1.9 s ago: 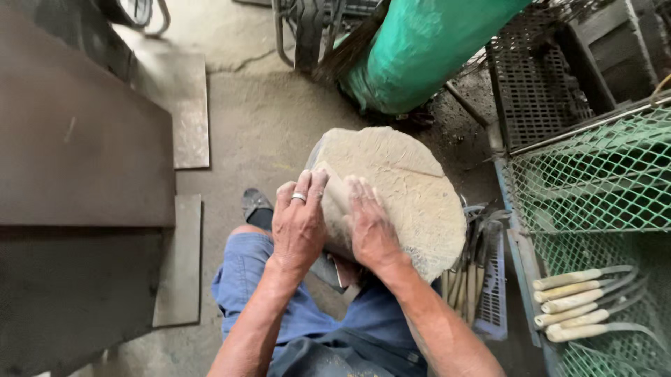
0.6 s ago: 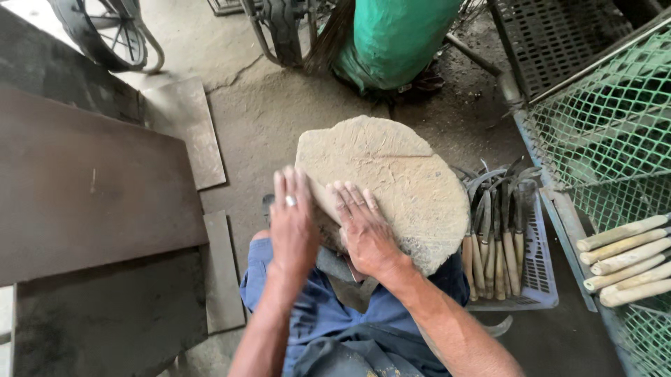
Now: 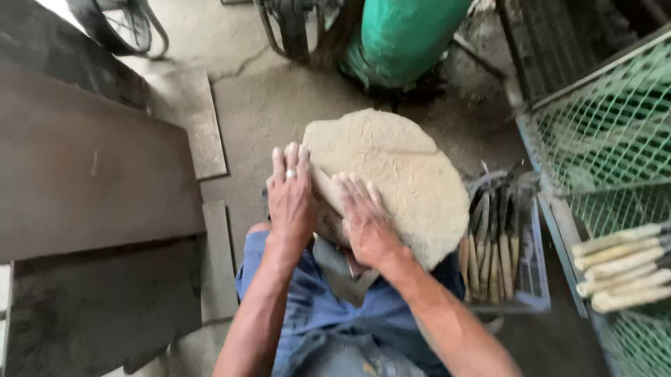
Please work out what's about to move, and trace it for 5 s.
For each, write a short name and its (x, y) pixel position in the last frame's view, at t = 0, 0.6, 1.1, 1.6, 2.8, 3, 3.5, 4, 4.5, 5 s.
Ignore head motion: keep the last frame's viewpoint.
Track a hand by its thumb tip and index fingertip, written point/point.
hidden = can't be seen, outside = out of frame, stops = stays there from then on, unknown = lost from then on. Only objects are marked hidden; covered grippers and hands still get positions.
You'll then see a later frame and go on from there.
sickle with pale wooden handle: (329, 192) (331, 186) (332, 191) (338, 188) (334, 184) (340, 184) (336, 181) (346, 184) stops
left hand: (314, 194)/(308, 156) (304, 193)/(303, 153) (309, 189)/(308, 153) (307, 190)/(307, 152) (311, 181)/(308, 143) (316, 192)/(312, 150) (312, 187)/(307, 149) (314, 185)/(319, 148) stops
right hand: (350, 221)/(342, 178) (348, 216)/(341, 173) (351, 216)/(343, 174) (352, 214)/(344, 172) (350, 212)/(344, 169) (349, 206)/(344, 164) (354, 208)/(348, 166) stops

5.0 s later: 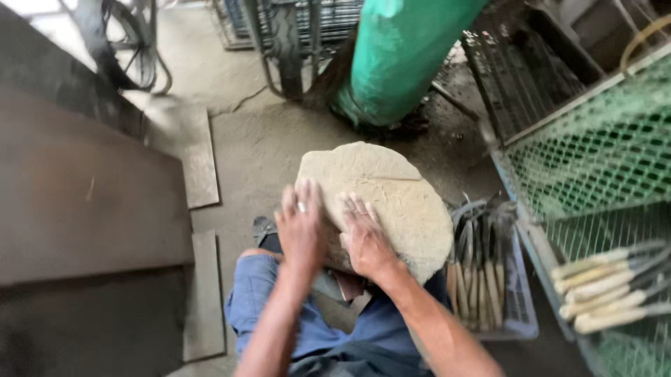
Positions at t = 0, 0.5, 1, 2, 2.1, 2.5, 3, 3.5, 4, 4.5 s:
left hand: (315, 212)/(314, 175) (312, 216)/(311, 179) (305, 199)/(306, 160) (314, 206)/(311, 167) (311, 203)/(308, 165) (309, 192)/(310, 153) (311, 188)/(310, 149) (316, 203)/(315, 167) (312, 217)/(307, 181) (309, 220)/(307, 185)

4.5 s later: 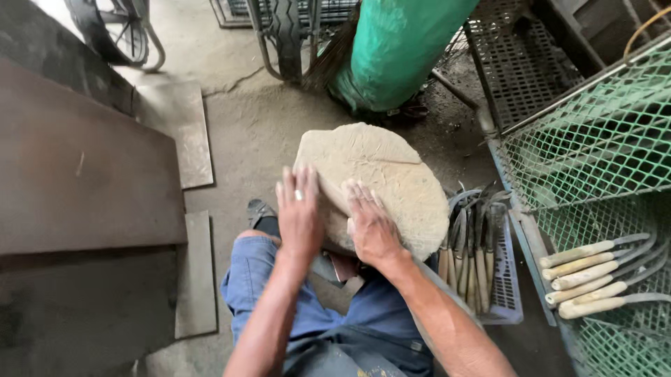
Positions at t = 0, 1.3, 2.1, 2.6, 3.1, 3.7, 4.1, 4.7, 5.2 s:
left hand: (308, 200)/(308, 164) (316, 196)/(315, 161) (319, 196)/(315, 158) (305, 183)/(306, 140) (299, 187)/(302, 147) (311, 207)/(313, 173) (316, 212)/(316, 175) (310, 208)/(307, 172) (305, 212)/(306, 172)
right hand: (351, 220)/(348, 184) (345, 218)/(345, 179) (348, 219)/(347, 180) (344, 215)/(341, 177) (338, 227)/(336, 188) stops

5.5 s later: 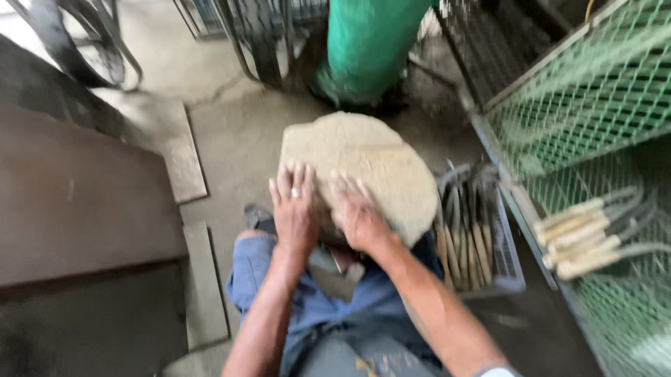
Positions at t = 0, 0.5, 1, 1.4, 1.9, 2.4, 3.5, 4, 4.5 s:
sickle with pale wooden handle: (327, 194) (341, 209) (334, 201) (331, 199) (335, 198) (337, 198) (336, 191) stops
left hand: (309, 194)/(307, 159) (317, 211)/(320, 180) (307, 205)/(311, 173) (304, 206)/(307, 171) (302, 197)/(300, 160) (307, 198)/(308, 161) (311, 187)/(310, 153) stops
right hand: (334, 214)/(330, 174) (347, 224)/(348, 187) (347, 228)/(347, 190) (347, 227)/(347, 188) (349, 229)/(350, 188) stops

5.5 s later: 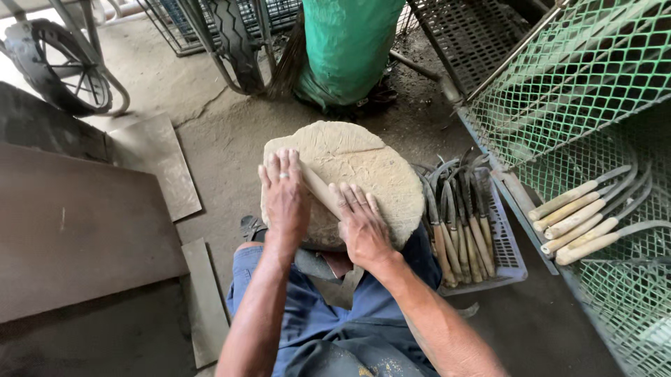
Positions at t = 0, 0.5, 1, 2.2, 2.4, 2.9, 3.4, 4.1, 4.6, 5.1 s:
sickle with pale wooden handle: (324, 195) (327, 194) (329, 194) (333, 194) (331, 199) (323, 207) (315, 189) (319, 194) (313, 189) (305, 188)
small piece of sandpaper: hidden hidden hidden hidden hidden hidden hidden (296, 209) (311, 217) (302, 236)
left hand: (304, 193)/(297, 154) (298, 192)/(294, 155) (300, 200)/(295, 158) (318, 214)/(322, 173) (301, 189)/(305, 149) (305, 214)/(305, 176) (314, 212)/(315, 176) (287, 234)/(286, 209) (311, 225)/(307, 201) (305, 244)/(308, 228)
right hand: (343, 224)/(336, 183) (343, 223)/(337, 183) (343, 224)/(338, 184) (343, 216)/(342, 179) (342, 233)/(343, 189) (336, 234)/(332, 193) (340, 226)/(334, 190) (327, 229)/(326, 177) (331, 216)/(325, 208) (322, 230)/(309, 203)

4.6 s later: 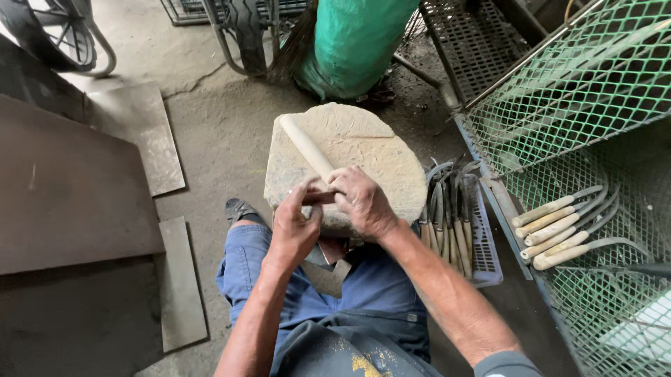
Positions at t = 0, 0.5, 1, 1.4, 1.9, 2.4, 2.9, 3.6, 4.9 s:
sickle with pale wooden handle: (323, 168) (316, 165) (337, 160) (344, 156) (319, 168) (320, 160) (325, 161) (329, 179) (315, 155)
small piece of sandpaper: (318, 196) (303, 215) (307, 241) (302, 225) (310, 192) (338, 187) (332, 179) (319, 158) (337, 184)
left hand: (316, 203)/(316, 179) (306, 224)/(309, 209) (305, 251)/(307, 234) (301, 236)/(301, 219) (308, 208)/(308, 187) (338, 203)/(330, 172) (329, 182)/(321, 153) (325, 172)/(315, 143) (332, 173)/(322, 144)
right hand: (338, 197)/(333, 188) (328, 210)/(318, 181) (348, 197)/(345, 153) (355, 196)/(354, 152) (343, 201)/(335, 163) (353, 198)/(343, 165) (348, 202)/(343, 163) stops

